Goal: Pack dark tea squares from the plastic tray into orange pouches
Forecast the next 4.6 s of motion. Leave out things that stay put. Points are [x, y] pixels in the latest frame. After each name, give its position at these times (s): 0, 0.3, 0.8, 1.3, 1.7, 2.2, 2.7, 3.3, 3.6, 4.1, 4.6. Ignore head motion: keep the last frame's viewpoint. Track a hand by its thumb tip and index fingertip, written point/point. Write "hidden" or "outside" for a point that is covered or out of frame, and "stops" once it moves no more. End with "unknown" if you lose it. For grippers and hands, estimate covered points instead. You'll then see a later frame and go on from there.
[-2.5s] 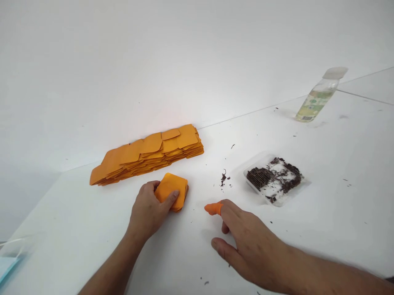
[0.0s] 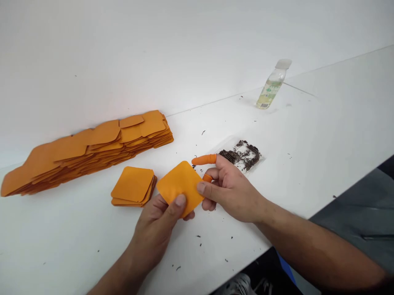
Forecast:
orange pouch: [181, 188] [176, 188] [176, 190] [193, 204] [200, 211] [196, 215] [193, 217] [196, 216] [196, 218] [192, 211] [200, 215]
dark tea square: hidden hidden hidden hidden hidden hidden hidden hidden [233, 151] [213, 192] [210, 211]
left hand: [185, 191]/[189, 198] [179, 186]/[183, 201] [183, 190]/[195, 206] [174, 187]/[180, 217] [199, 222]/[194, 183] [191, 214]/[195, 200] [191, 215]/[195, 197] [194, 212]/[197, 197] [195, 217]/[197, 196] [193, 212]/[193, 188] [195, 219]/[200, 191]
right hand: [196, 185]/[194, 165] [192, 189]/[192, 166] [191, 189]/[194, 166] [188, 206]/[189, 175] [206, 218]/[190, 178] [197, 214]/[191, 170] [235, 150]/[235, 146] [230, 154]/[232, 153] [239, 149]/[235, 142] [228, 199]/[231, 185] [221, 205]/[221, 199]

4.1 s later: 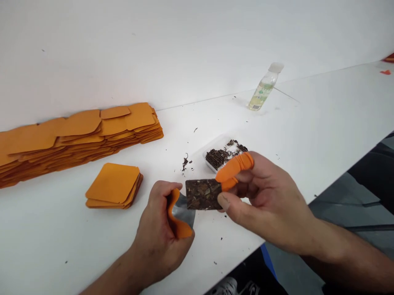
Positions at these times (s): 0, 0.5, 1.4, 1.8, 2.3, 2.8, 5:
orange pouch: [180, 214] [189, 218] [189, 229] [56, 145] [67, 122] [67, 122] [102, 135]
dark tea square: [204, 194] [200, 215] hidden hidden hidden hidden hidden
orange pouch: hidden hidden hidden hidden hidden [113, 186] [178, 211]
left hand: [181, 215]/[182, 189] [183, 222]/[190, 192] [190, 248]/[184, 228] [83, 144]/[78, 150] [80, 143]/[69, 150] [100, 172]/[90, 185] [73, 127]/[72, 134]
right hand: [220, 201]/[223, 186] [212, 207]/[212, 202] [198, 213]/[185, 196] [180, 214]/[169, 191] [187, 212]/[172, 190] [182, 215]/[168, 194] [185, 200]/[171, 178]

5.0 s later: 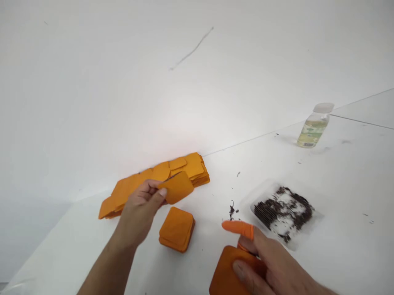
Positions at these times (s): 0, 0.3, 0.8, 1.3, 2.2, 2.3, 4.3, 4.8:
orange pouch: [176, 188] [215, 231] [200, 208] [169, 174] hidden hidden hidden hidden
orange pouch: [234, 272] [251, 288] [247, 286] [245, 278] [241, 285] [241, 284] hidden hidden
left hand: [166, 186]/[163, 188] [209, 231]/[210, 234] [189, 205]/[189, 212] [167, 168]/[160, 166] [182, 178]/[176, 174] [179, 175]/[173, 171] [167, 183]/[163, 166] [144, 185]/[142, 178]
right hand: [240, 261]/[224, 231] [245, 263]/[233, 249] [250, 263]/[234, 232] [251, 267]/[225, 231] [249, 274]/[224, 248] [249, 271]/[222, 242] unknown

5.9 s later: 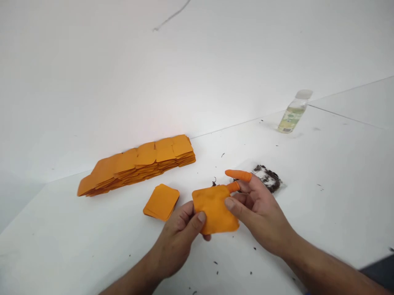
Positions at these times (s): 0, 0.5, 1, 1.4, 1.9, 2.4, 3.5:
orange pouch: [215, 210] [209, 218] [215, 209] [206, 215] [161, 195] stops
orange pouch: hidden [213, 222] [218, 212] [214, 221] [219, 196] [209, 209] [203, 206]
left hand: [207, 212]/[209, 223] [204, 202]/[206, 214] [211, 209]/[213, 223] [198, 203]/[189, 229] [158, 190]/[144, 201] [203, 208]/[201, 227] [204, 208]/[205, 229]
right hand: [226, 198]/[226, 176] [225, 201]/[222, 179] [228, 197]/[226, 175] [219, 201]/[222, 179] [234, 188]/[232, 173] [226, 200]/[221, 181] [219, 205]/[217, 182]

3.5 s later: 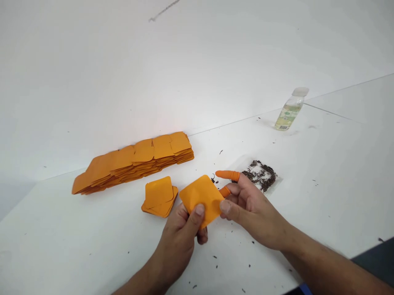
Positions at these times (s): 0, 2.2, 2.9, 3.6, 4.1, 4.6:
orange pouch: [202, 201] [216, 209] [217, 223] [221, 226] [217, 219] [217, 220]
dark tea square: hidden hidden hidden [248, 172] [271, 162] [233, 207]
right hand: [218, 200]/[216, 177] [219, 222]/[213, 188] [254, 187]/[244, 173] [257, 173]/[246, 155] [275, 162]/[271, 147] [243, 209]/[239, 197]

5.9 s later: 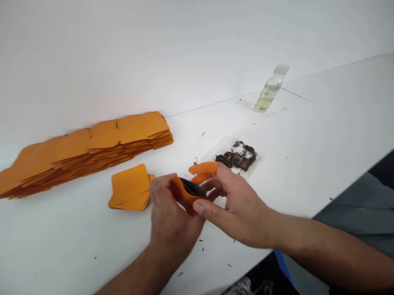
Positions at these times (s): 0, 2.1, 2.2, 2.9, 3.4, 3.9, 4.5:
orange pouch: [130, 184] [130, 185] [128, 184] [192, 191] [190, 205] [198, 207] [186, 185]
orange pouch: [187, 195] [104, 139] stops
left hand: [200, 198]/[177, 178] [133, 181]/[120, 185] [130, 179]/[118, 183] [177, 189]/[185, 199] [190, 212]/[194, 233] [191, 216]/[196, 223] [183, 193]/[185, 215]

